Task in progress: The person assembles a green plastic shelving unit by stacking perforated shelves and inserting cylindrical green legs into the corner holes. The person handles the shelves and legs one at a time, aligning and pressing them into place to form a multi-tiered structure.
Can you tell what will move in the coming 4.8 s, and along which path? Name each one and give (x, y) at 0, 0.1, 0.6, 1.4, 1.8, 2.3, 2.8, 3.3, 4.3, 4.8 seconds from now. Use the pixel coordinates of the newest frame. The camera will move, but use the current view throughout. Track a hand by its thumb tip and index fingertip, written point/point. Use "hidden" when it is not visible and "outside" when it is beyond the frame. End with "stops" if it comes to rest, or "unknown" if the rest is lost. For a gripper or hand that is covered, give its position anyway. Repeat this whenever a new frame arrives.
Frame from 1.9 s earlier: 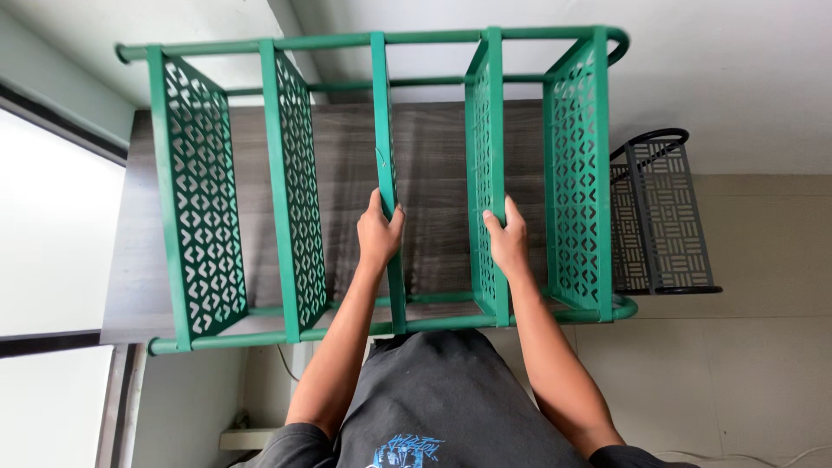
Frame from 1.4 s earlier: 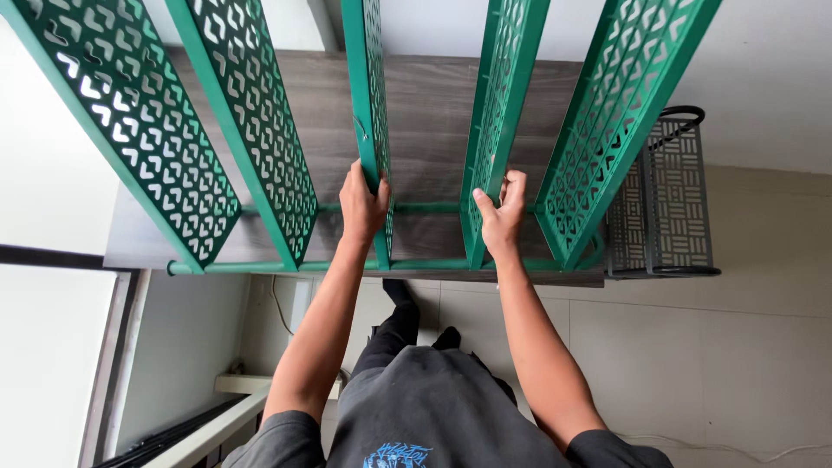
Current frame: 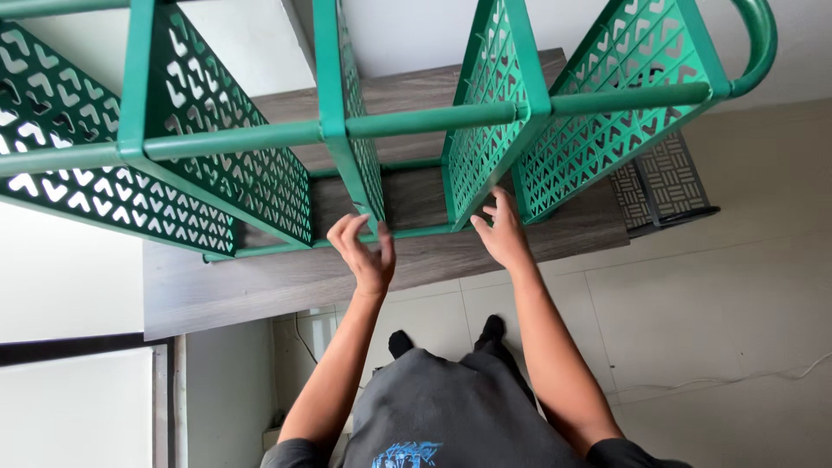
green plastic shelving unit: (354, 124) (354, 124) (330, 132) (327, 134) (341, 121) (343, 116) (341, 98) (350, 152) (367, 175) (370, 174)
left hand: (382, 219)/(365, 209) (400, 214)/(391, 205) (483, 166)/(425, 130) (488, 156)/(434, 134) (345, 71)/(297, 47) (345, 83)/(322, 77) (342, 108)/(317, 87) (362, 189)/(332, 172) (400, 278)/(386, 274) (403, 285)/(379, 272)
right hand: (474, 219)/(489, 189) (485, 217)/(490, 198) (498, 138)/(509, 107) (484, 146)/(500, 118) (470, 93)/(497, 100) (485, 92)/(500, 86) (482, 127)/(499, 106) (498, 195)/(521, 176) (472, 268)/(480, 255) (492, 271)/(493, 258)

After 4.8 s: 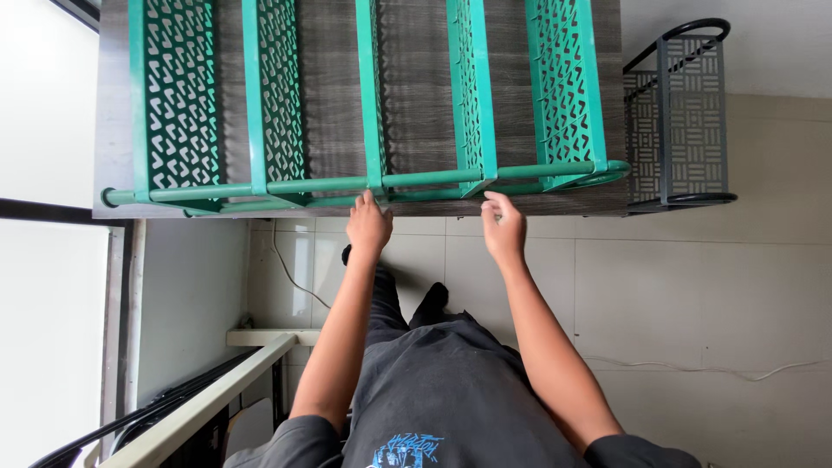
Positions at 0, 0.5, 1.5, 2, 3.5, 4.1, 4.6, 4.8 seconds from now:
green plastic shelving unit: (372, 81) (363, 75) (363, 78) (364, 70) (406, 56) (412, 46) (460, 10) outside
left hand: (391, 208)/(369, 191) (448, 189)/(422, 175) (450, 194)/(423, 188) (450, 181)/(424, 177) (312, 114)/(295, 114) (309, 115)/(294, 118) (327, 77)/(326, 83) (335, 66)/(340, 71)
right hand: (484, 206)/(487, 193) (449, 168)/(485, 135) (463, 170)/(487, 150) (512, 185)/(532, 168) (465, 177)/(468, 169) (443, 165)/(424, 166) (496, 139)/(491, 118) (491, 134)/(509, 113)

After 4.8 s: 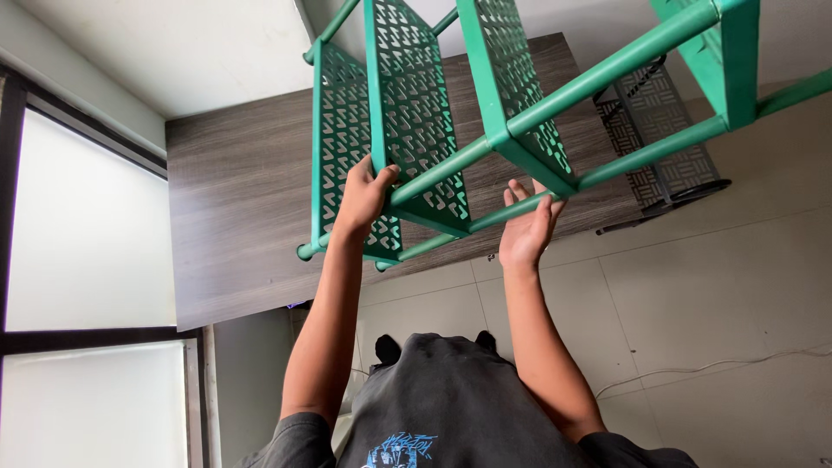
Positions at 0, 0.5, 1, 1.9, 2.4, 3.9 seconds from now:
green plastic shelving unit: (507, 75) (508, 55) (492, 61) (473, 80) stops
left hand: (396, 166)/(398, 168) (390, 153)/(396, 156) (400, 165)/(414, 159) (444, 189)/(447, 178) (480, 197)/(480, 189) (385, 130)/(392, 136)
right hand: (550, 199)/(559, 175) (544, 179)/(549, 166) (541, 156)/(553, 136) (475, 215)/(507, 203) (512, 206)/(542, 185) (527, 224)/(542, 220)

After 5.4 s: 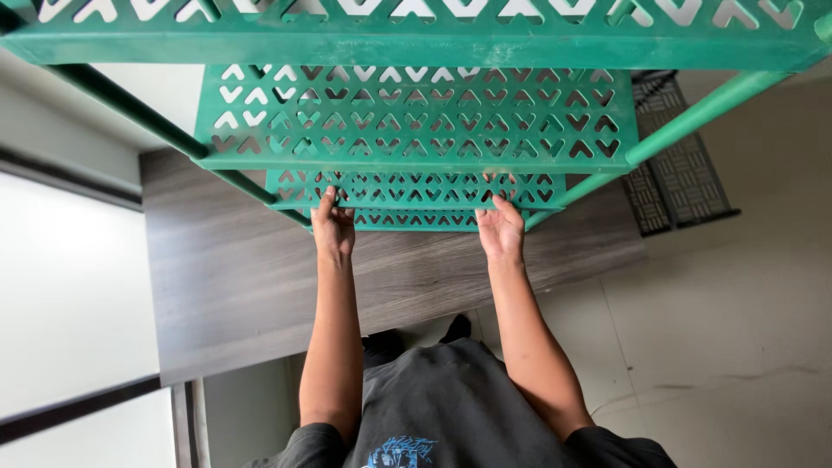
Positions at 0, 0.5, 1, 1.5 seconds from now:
green plastic shelving unit: (416, 114) (370, 101) (374, 81) (362, 80)
left hand: (330, 189)/(326, 185) (302, 200)/(293, 190) (308, 194)/(304, 183) (365, 201)/(346, 176)
right hand: (495, 199)/(509, 172) (463, 173)/(469, 145) (465, 160)/(466, 137) (442, 189)/(450, 153)

